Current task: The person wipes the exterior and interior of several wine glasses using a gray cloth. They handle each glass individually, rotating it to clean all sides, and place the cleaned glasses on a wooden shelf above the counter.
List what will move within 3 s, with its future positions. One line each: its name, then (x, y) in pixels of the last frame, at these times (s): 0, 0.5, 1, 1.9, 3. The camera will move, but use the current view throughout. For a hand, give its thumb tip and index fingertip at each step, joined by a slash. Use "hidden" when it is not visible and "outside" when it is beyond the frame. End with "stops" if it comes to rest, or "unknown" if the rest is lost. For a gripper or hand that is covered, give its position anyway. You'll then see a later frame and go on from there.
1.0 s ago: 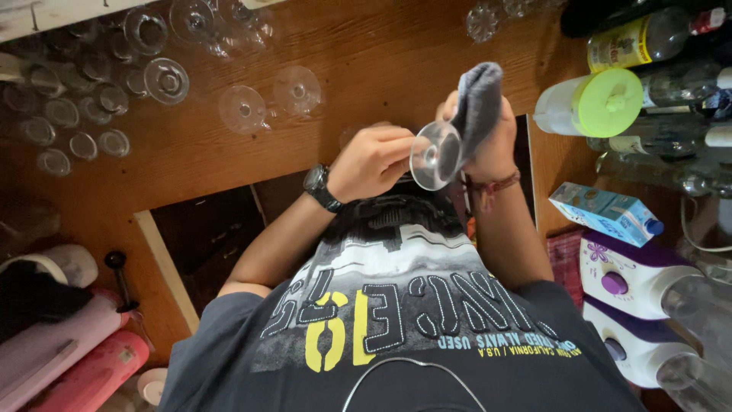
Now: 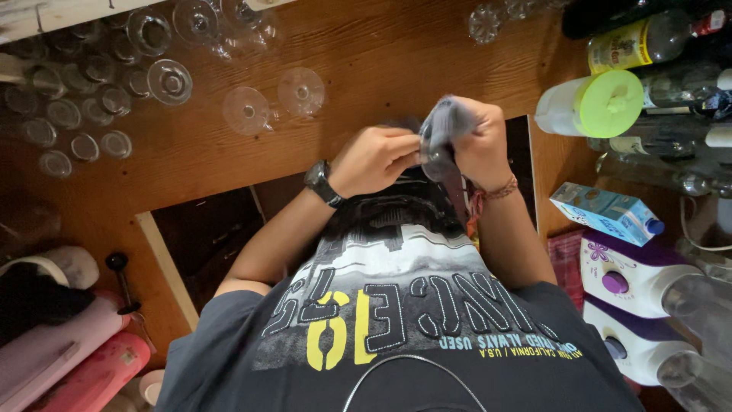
clear wine glass: (406, 145) (389, 117) (377, 111) (374, 111) (369, 115)
gray cloth: (444, 135) (426, 123) (454, 121) (445, 147) (441, 159)
left hand: (422, 159)/(427, 148) (404, 121)/(412, 103) (392, 118)/(399, 100) (392, 124)/(396, 103) (386, 126)/(385, 100)
right hand: (446, 114)/(440, 122) (424, 131)/(417, 100) (445, 121)/(442, 100) (451, 124)/(433, 112) (446, 139)/(433, 161)

